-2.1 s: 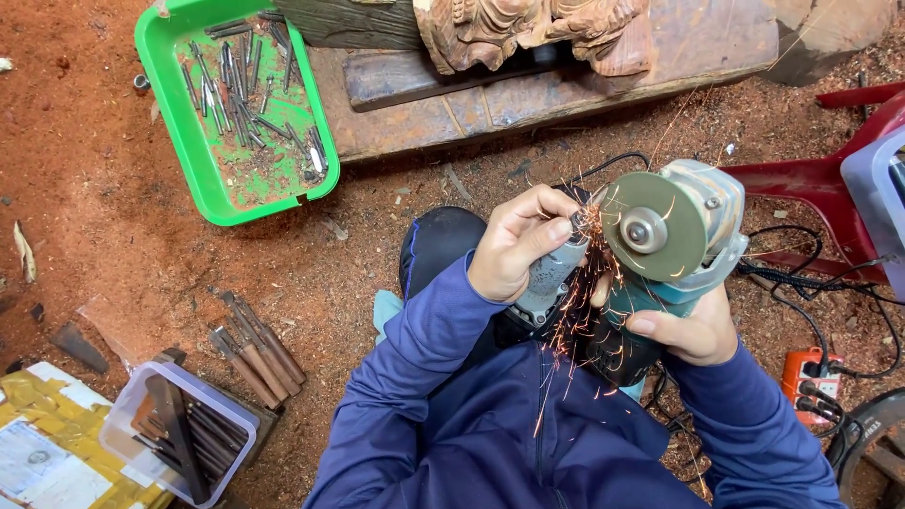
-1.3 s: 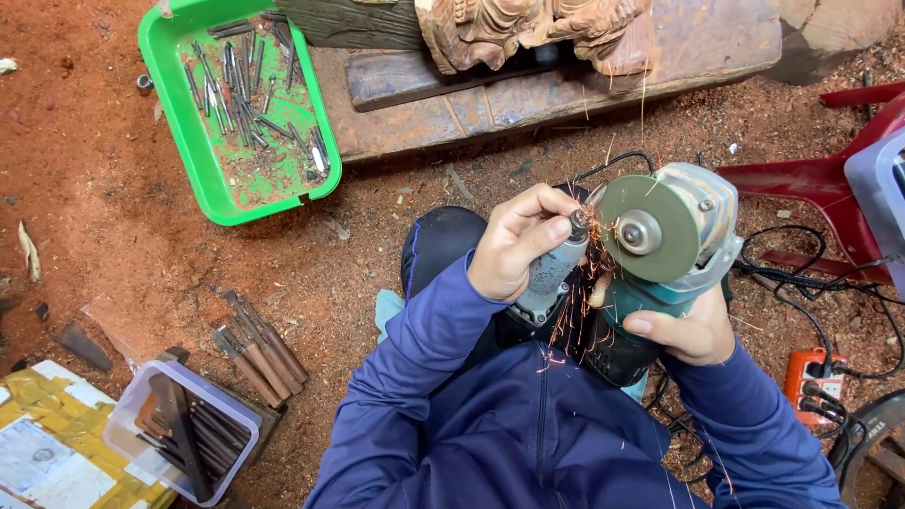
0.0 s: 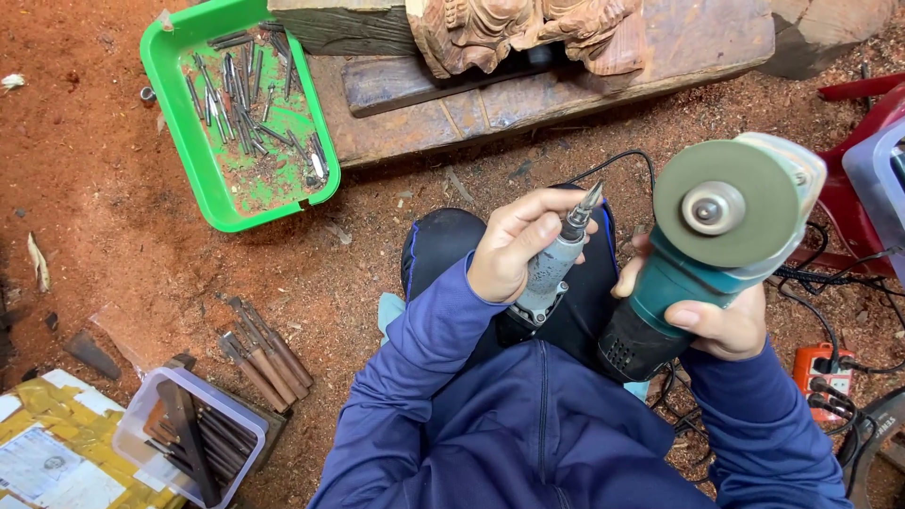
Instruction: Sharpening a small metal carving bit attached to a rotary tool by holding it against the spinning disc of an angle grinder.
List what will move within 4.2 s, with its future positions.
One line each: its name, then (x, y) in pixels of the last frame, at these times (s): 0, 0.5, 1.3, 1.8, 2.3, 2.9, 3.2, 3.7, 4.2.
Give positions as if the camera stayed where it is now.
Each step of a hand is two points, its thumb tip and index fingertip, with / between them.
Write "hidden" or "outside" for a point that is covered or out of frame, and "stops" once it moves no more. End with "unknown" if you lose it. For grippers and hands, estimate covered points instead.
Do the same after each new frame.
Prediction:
teal angle grinder: (693, 269) (654, 284) (652, 280) (653, 278) (658, 274) (658, 274) (654, 276) (660, 270) (655, 280)
right hand: (677, 314)/(658, 229) (614, 343)/(610, 268) (612, 339)/(605, 270) (614, 338)/(605, 272) (624, 325)/(620, 258) (606, 315)/(599, 257) (605, 294)/(600, 239) (604, 314)/(604, 247) (616, 323)/(615, 256)

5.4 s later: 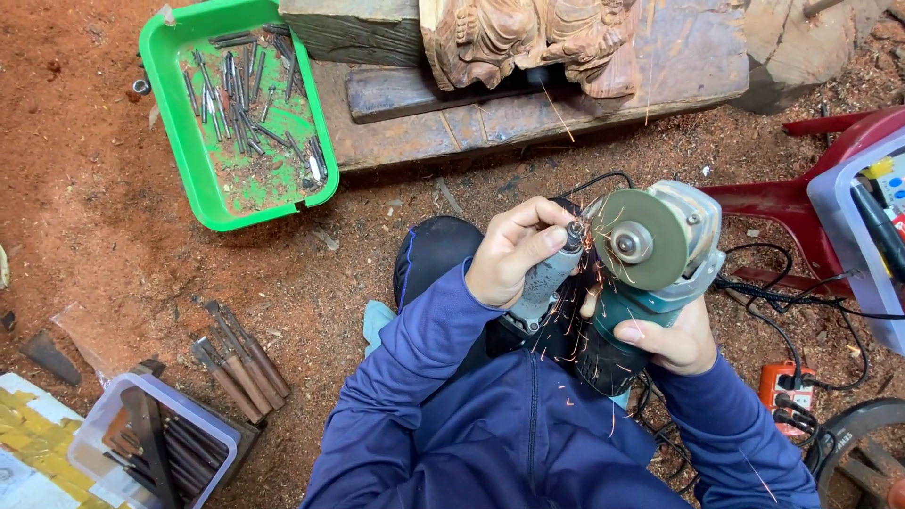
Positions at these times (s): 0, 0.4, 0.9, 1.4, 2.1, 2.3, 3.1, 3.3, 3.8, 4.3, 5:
teal angle grinder: (643, 291) (640, 294) (645, 291) (661, 280) (657, 293) (653, 295) (645, 295) (644, 295) (648, 292) stops
right hand: (608, 341)/(602, 276) (596, 344)/(601, 271) (605, 337)/(608, 264) (631, 332)/(629, 256) (630, 343)/(624, 270) (619, 349)/(614, 279) (613, 342)/(612, 263) (614, 342)/(613, 260) (619, 337)/(619, 252) (625, 338)/(626, 249) (623, 334)/(610, 258)

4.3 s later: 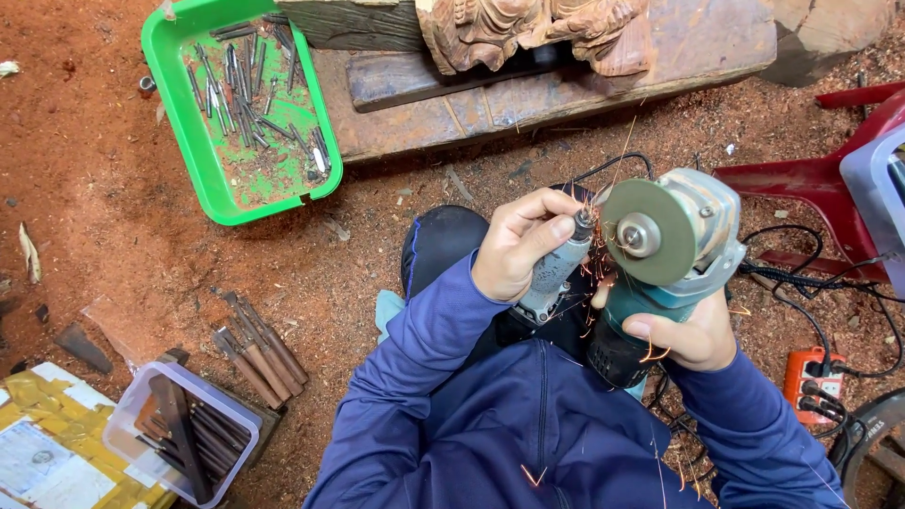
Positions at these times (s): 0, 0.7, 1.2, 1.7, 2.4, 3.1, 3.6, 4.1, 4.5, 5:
teal angle grinder: (658, 284) (661, 282) (662, 281) (666, 281) (681, 289) (656, 291) (655, 289) (656, 289) (657, 289) (662, 283)
right hand: (634, 331)/(635, 238) (631, 327)/(620, 247) (625, 324)/(624, 246) (618, 336)/(611, 266) (657, 330)/(636, 256) (618, 348)/(615, 280) (619, 346)/(617, 276) (623, 346)/(620, 273) (623, 344)/(621, 268) (626, 341)/(626, 263)

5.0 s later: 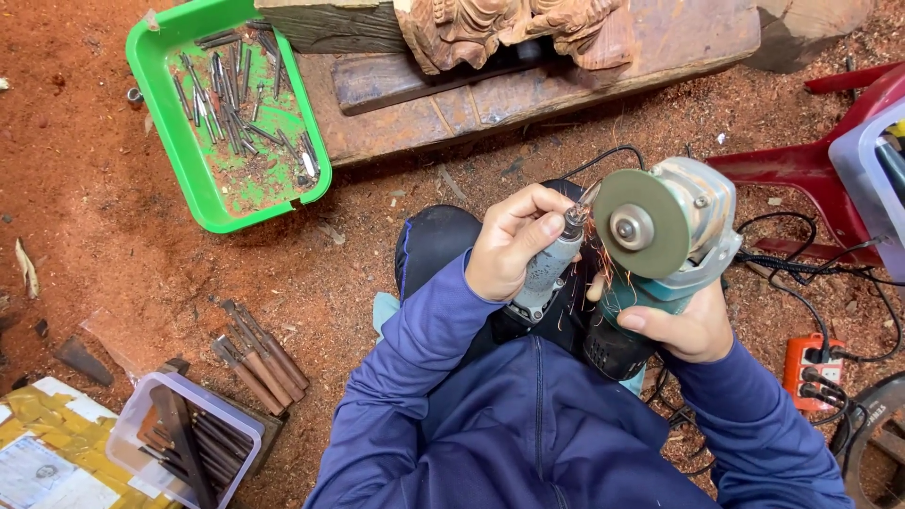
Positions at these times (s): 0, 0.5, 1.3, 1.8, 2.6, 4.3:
teal angle grinder: (652, 276) (648, 281) (842, 343) outside outside (899, 490)
grey and black rotary tool with carving bit: (536, 286) (537, 288) (541, 272) outside outside outside
left hand: (557, 222)/(575, 219) (560, 226)/(576, 220) (565, 243)/(569, 227) outside outside outside
right hand: (619, 334)/(616, 257) (617, 335)/(614, 253) (852, 391)/(814, 293) outside outside outside

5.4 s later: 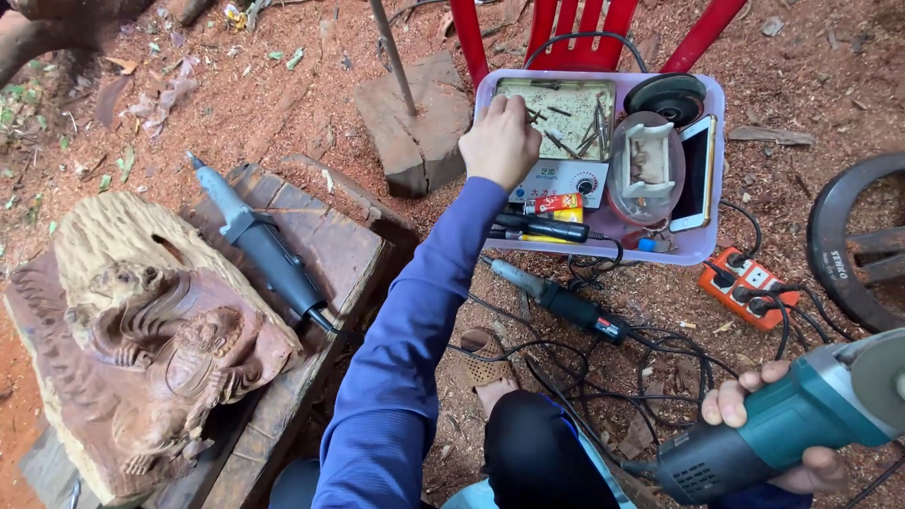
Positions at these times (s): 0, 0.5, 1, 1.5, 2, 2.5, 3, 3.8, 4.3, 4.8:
teal angle grinder: (792, 421) (684, 326) (312, 474) (342, 481) (335, 492) (328, 501) (325, 505) (323, 508) stops
small metal carving bit: hidden (344, 409) (255, 487) (258, 490) (265, 487) (263, 493) (264, 493) (262, 500) stops
left hand: (524, 133)/(517, 120) (354, 418)/(357, 401) (263, 503)/(262, 486) outside/(263, 496) (268, 502)/(265, 488) (265, 508)/(261, 495) (265, 507)/(263, 494) outside/(259, 503) stops
right hand: (818, 438)/(773, 371) (687, 362)/(666, 280) (329, 505)/(287, 455) outside/(326, 472) outside/(319, 507) outside outside outside stops

